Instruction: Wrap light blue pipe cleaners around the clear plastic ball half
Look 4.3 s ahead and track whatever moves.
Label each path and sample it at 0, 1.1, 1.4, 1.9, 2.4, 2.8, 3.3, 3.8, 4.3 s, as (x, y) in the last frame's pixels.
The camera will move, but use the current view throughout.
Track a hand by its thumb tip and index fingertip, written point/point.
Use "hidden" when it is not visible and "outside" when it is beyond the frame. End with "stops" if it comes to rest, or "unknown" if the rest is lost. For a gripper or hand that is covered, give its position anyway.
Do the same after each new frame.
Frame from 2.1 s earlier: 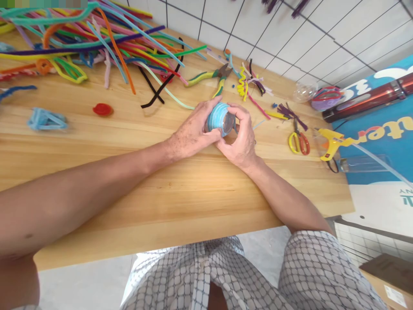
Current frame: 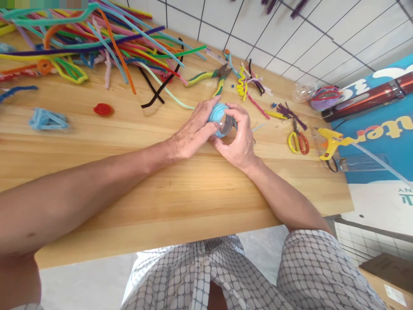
left hand: (218, 126)/(224, 101) (216, 124)/(224, 103) (221, 122)/(224, 104) (218, 121)/(221, 103) (218, 121)/(221, 103) (219, 118)/(221, 105) stops

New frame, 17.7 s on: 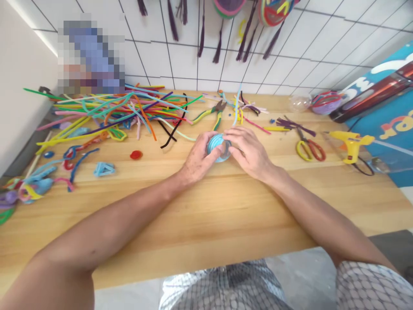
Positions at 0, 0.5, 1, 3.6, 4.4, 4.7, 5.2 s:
right hand: (230, 146)/(221, 137) (228, 155)/(223, 140) (218, 162)/(223, 140) (221, 158)/(221, 142) (220, 159)/(222, 141) stops

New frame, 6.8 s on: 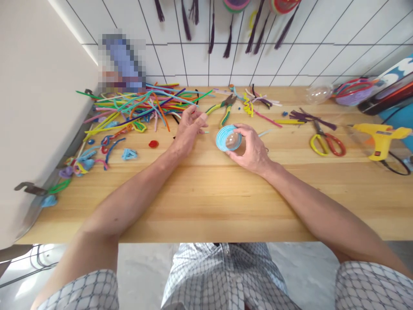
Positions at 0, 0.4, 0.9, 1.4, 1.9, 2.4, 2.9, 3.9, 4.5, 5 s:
left hand: (200, 108)/(202, 111) (224, 134)/(224, 122) (222, 127)/(228, 125) (225, 131)/(229, 122) (228, 136)/(230, 127) (227, 137)/(229, 127) (226, 144)/(228, 127) (227, 138)/(226, 130) (226, 139)/(229, 128) (226, 138)/(230, 128)

